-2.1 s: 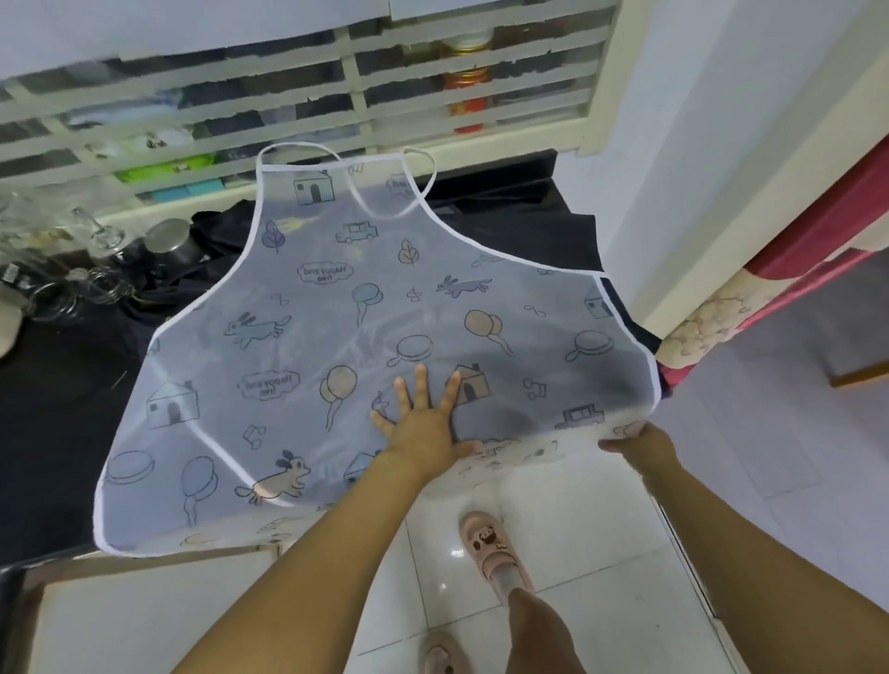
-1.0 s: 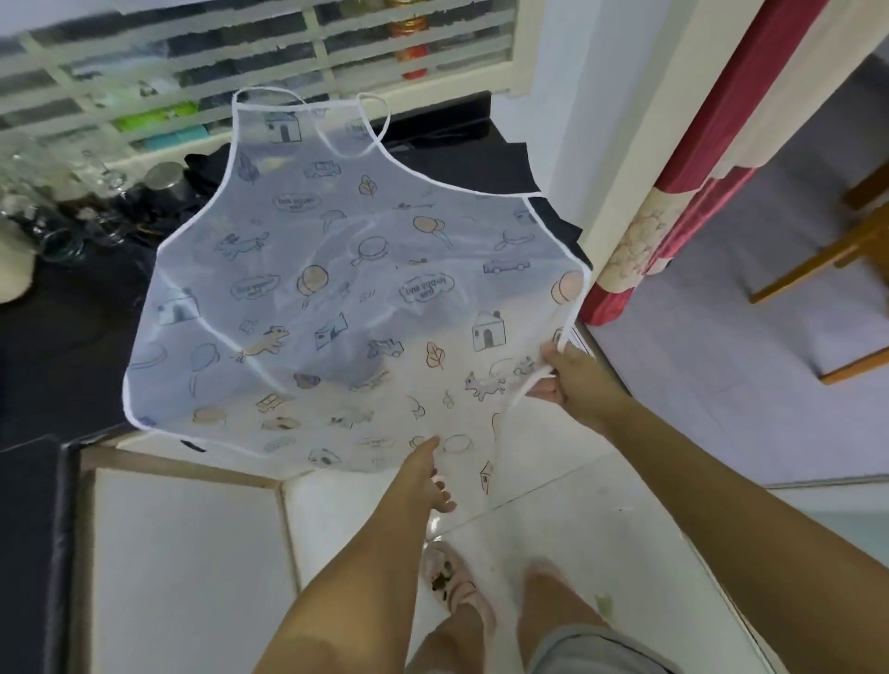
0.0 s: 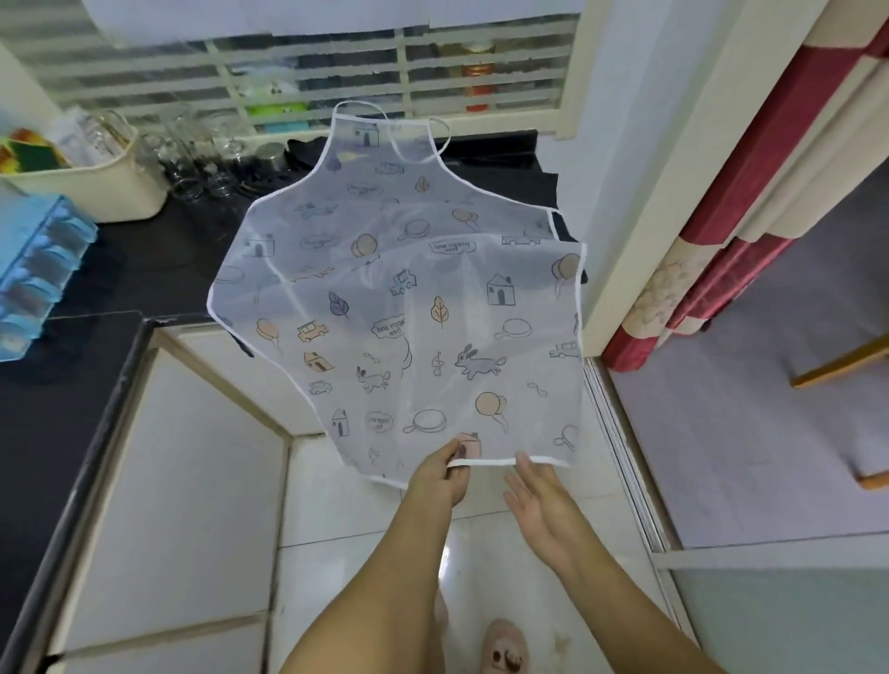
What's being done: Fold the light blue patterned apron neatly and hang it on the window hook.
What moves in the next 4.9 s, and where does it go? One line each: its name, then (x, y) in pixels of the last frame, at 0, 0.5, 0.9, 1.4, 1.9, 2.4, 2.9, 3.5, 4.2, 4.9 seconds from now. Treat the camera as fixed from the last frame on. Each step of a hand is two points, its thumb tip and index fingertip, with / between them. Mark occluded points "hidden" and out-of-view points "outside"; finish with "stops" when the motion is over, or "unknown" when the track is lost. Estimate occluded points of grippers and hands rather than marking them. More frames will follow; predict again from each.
light blue patterned apron: (406, 306) (407, 315) (399, 320) (398, 347) (399, 348) (391, 292) (365, 221) (404, 209) (401, 214) (408, 218)
left hand: (457, 442)/(459, 437) (309, 437)/(329, 432) (298, 488)/(303, 472) unknown
right hand: (513, 450)/(515, 446) (583, 424)/(586, 411) (565, 454)/(552, 451) (575, 490)/(573, 492) (588, 469)/(574, 468) (585, 306)/(558, 313) (560, 116)/(552, 126) (530, 112)/(533, 111) (449, 168)/(476, 143) (470, 166)/(470, 170)

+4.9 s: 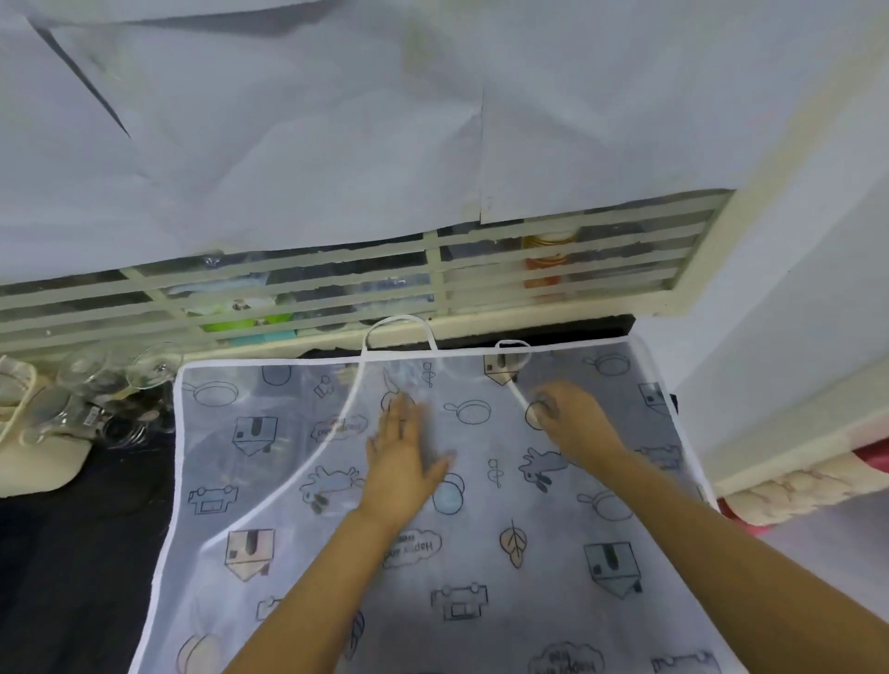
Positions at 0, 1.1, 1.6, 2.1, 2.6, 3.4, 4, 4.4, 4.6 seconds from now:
light blue patterned apron: (451, 521) (429, 589) (436, 604) (334, 651) (316, 591) (311, 577) (305, 592) (303, 591) (312, 577)
left hand: (452, 447)/(416, 393) outside/(470, 608) outside/(427, 592) (423, 604)/(440, 574) (203, 642)/(202, 651) outside/(143, 665) (296, 619)/(285, 650) outside outside
right hand: (544, 406)/(542, 403) outside (756, 673)/(757, 656) (437, 669)/(413, 593) outside outside outside/(375, 673) outside/(393, 664) outside

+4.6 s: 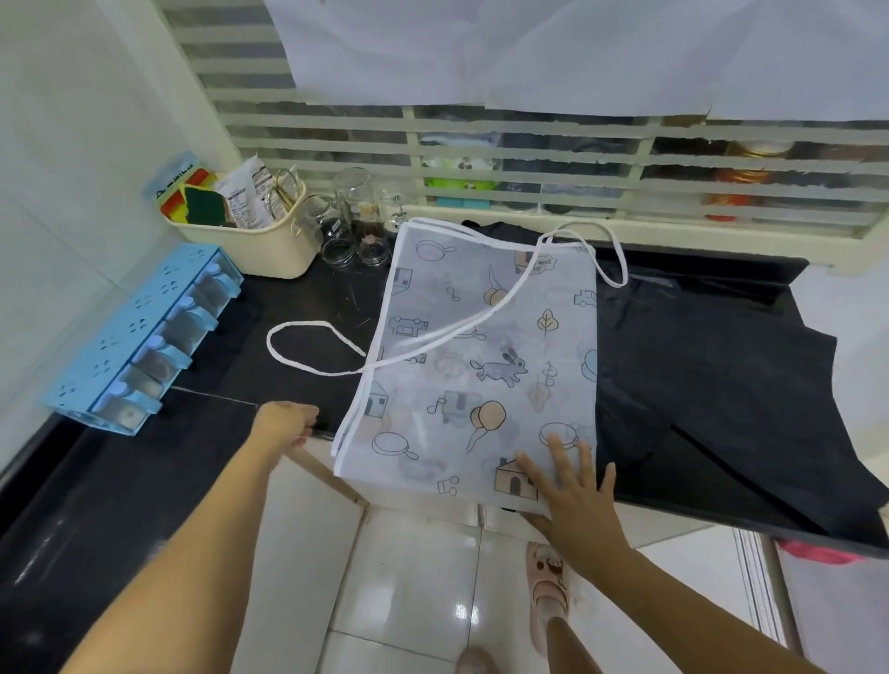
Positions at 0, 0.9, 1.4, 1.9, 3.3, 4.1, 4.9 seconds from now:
light blue patterned apron: (483, 368) (486, 367) (484, 369) (496, 397) (526, 390) (538, 377) (533, 378)
left hand: (313, 415)/(317, 419) (334, 437)/(362, 457) (350, 478)/(365, 467) (429, 544)/(471, 461) (490, 429)/(480, 441) (527, 316)/(516, 312) (534, 316)/(514, 313)
right hand: (515, 506)/(526, 468) (478, 513)/(482, 453) (554, 509)/(513, 445) (553, 518)/(544, 519) (654, 487)/(620, 469) (638, 410)/(640, 440) (636, 404)/(650, 388)

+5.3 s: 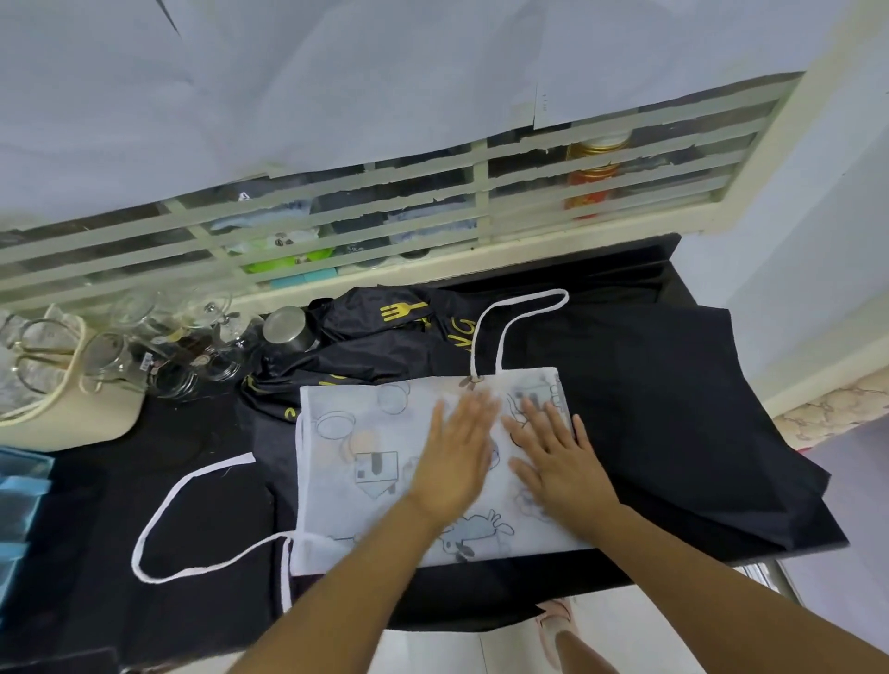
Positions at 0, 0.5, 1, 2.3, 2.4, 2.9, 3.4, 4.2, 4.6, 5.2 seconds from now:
light blue patterned apron: (424, 470) (436, 474) (443, 475) (565, 450) (518, 446) (410, 433) (421, 433) (415, 440) (415, 443) (409, 462)
left hand: (489, 440)/(491, 404) (355, 460)/(328, 426) (489, 570)/(450, 470) (493, 414)/(510, 407) (453, 431)/(468, 430) (350, 482)/(366, 481) (506, 485)/(483, 424) (504, 474)/(482, 430) (497, 477)/(476, 436) (506, 486)/(471, 432)
right hand: (517, 454)/(515, 420) (513, 455)/(509, 416) (540, 439)/(575, 416) (485, 335)/(476, 338) (443, 358)/(433, 367) (459, 451)/(444, 416) (567, 459)/(570, 440) (560, 465)/(572, 460) (566, 505)/(589, 506) (705, 376)/(715, 417)

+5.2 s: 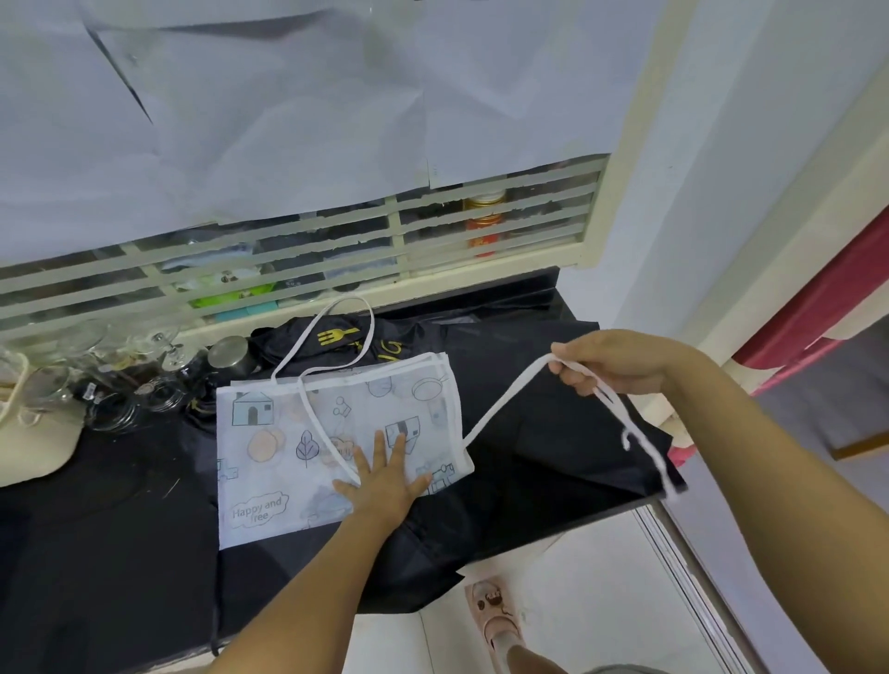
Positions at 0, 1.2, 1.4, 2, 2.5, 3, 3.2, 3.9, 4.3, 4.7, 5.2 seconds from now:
light blue patterned apron: (340, 447) (338, 438) (342, 435) (339, 440) (336, 440) (351, 440) (363, 450) (377, 496) (369, 467) (364, 446) (369, 443)
left hand: (429, 471)/(399, 431) (440, 362)/(441, 382) (411, 384)/(409, 402) (396, 417)/(397, 398) (394, 418)/(402, 404) (466, 491)/(433, 434) (429, 539)/(421, 472) (374, 636)/(405, 560) (361, 523)/(366, 520) (312, 468)/(328, 464) (325, 429)/(324, 448)
right hand: (548, 351)/(557, 379) (382, 338)/(385, 360) (391, 357)/(408, 362) (473, 431)/(432, 416) (466, 451)/(428, 430) (460, 450)/(469, 453) (428, 489)/(440, 497) (343, 496)/(294, 504) (405, 469)/(372, 478) (384, 358)/(373, 414) (406, 415)/(406, 422)

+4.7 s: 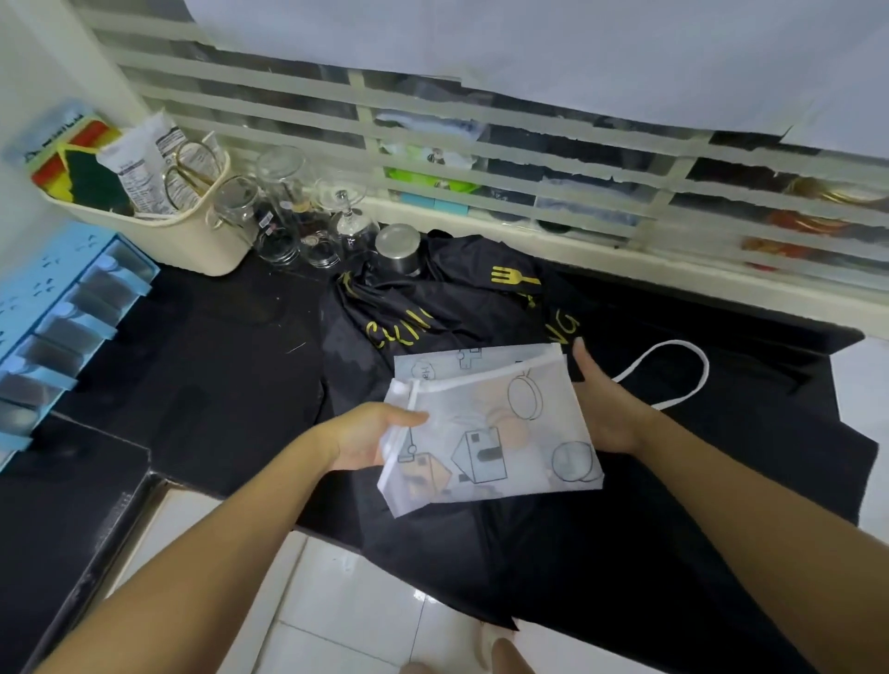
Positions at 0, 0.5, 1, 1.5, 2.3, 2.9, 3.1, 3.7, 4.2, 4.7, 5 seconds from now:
light blue patterned apron: (489, 428) (493, 422) (498, 414) (502, 417) (498, 423) (501, 428) (504, 429) (497, 435) (500, 438) (526, 437) (535, 470)
left hand: (428, 422)/(442, 421) (456, 380)/(444, 396) (442, 392)/(428, 427) (435, 433)/(430, 438) (438, 410)/(434, 390) (473, 408)/(463, 359) (494, 425)/(475, 376) (487, 416)/(471, 383) (503, 392)/(480, 355) (485, 388)/(477, 412) (485, 453)/(493, 462)
right hand: (562, 342)/(516, 399) (549, 416)/(543, 422) (571, 391)/(566, 430) (549, 457)/(540, 435) (559, 429)/(560, 436) (565, 426)/(572, 451) (571, 431)/(581, 455) (524, 387)/(533, 366) (527, 376)/(540, 339) (538, 572)/(517, 475) (603, 548)/(552, 488)

